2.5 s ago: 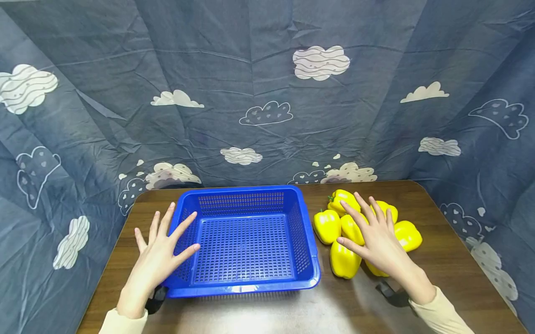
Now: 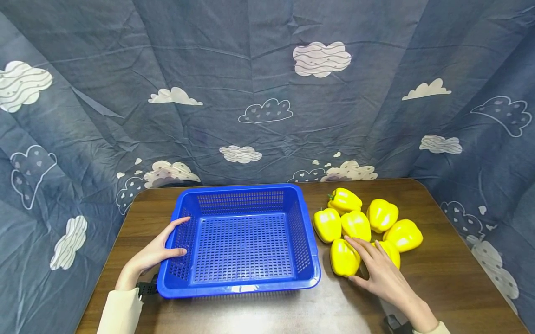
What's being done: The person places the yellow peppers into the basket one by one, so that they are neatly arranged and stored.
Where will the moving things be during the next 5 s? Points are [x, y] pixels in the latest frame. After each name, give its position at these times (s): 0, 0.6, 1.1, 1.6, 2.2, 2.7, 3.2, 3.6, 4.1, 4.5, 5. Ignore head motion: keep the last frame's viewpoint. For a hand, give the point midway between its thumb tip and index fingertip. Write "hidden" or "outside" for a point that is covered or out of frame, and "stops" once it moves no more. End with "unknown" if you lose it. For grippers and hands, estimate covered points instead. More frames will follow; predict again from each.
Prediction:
yellow bell pepper: [344, 257] [345, 254] [349, 241] [335, 225] [301, 221] [277, 219] [254, 214] [238, 213] [220, 213] [212, 214] [208, 217]
right hand: [354, 256] [354, 254] [358, 241] [349, 225] [314, 221] [289, 218] [266, 213] [249, 211] [231, 210] [223, 211] [219, 214]

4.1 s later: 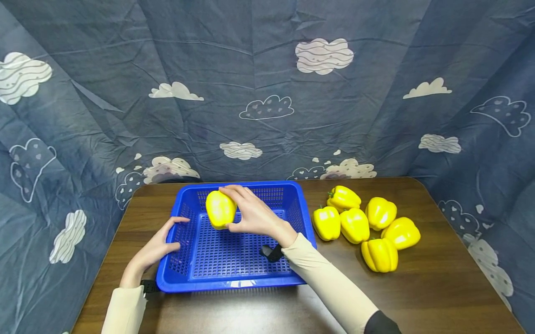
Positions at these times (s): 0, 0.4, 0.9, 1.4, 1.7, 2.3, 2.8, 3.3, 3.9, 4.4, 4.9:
yellow bell pepper: [221, 210] [212, 210] [208, 213] [203, 215] [202, 219] [202, 221] stops
right hand: [231, 207] [223, 207] [219, 210] [213, 214] [212, 217] [211, 218] [214, 211] [224, 197] [246, 186] [262, 187] [287, 190]

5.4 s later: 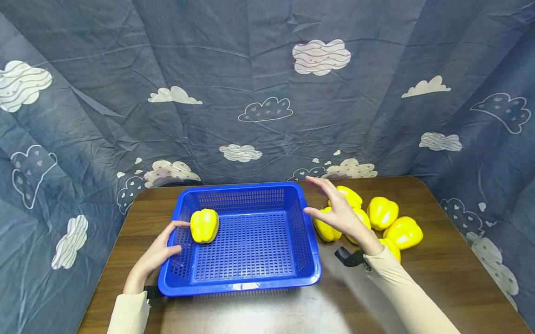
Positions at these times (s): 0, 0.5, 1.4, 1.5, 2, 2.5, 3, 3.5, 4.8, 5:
yellow bell pepper: [327, 229] [327, 229] [327, 229] [327, 229] [327, 229] [327, 222] [326, 219] [327, 211] [295, 201] [287, 201]
right hand: [313, 194] [331, 199] [338, 217] [338, 218] [339, 220] [337, 221] [338, 219] [341, 211] [313, 203] [305, 202]

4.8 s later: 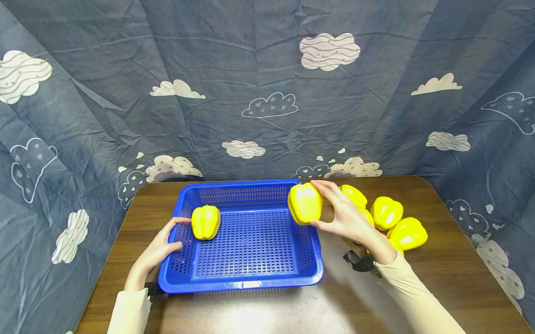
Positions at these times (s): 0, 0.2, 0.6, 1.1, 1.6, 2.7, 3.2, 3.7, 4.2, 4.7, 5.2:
yellow bell pepper: [305, 203] [297, 203] [281, 200] [261, 200] [241, 202] [230, 207] [230, 211] [231, 214] [231, 217] stops
right hand: [317, 202] [309, 202] [294, 199] [273, 198] [253, 199] [240, 205] [241, 207] [241, 211] [240, 214] [242, 216] [244, 212]

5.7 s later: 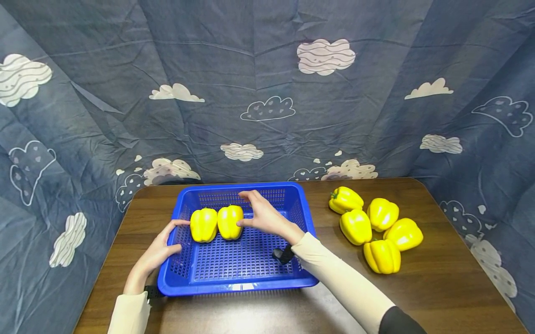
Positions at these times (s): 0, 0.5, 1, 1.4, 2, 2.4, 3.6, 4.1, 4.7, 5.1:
right hand: [247, 208] [262, 205] [275, 207] [293, 210] [319, 219] [341, 227] [389, 247] [396, 251] [393, 253] [391, 254]

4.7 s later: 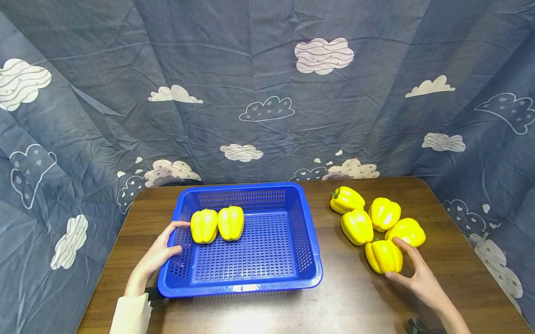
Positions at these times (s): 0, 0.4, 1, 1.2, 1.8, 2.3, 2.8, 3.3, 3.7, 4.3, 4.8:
yellow bell pepper: [384, 257] [383, 257] [383, 258] [386, 256] [373, 240] [351, 230] [322, 222] [297, 212] [279, 206] [263, 202] [257, 204]
right hand: [395, 253] [393, 255] [392, 254] [395, 252] [384, 238] [362, 229] [331, 219] [305, 209] [288, 204] [272, 200] [265, 202]

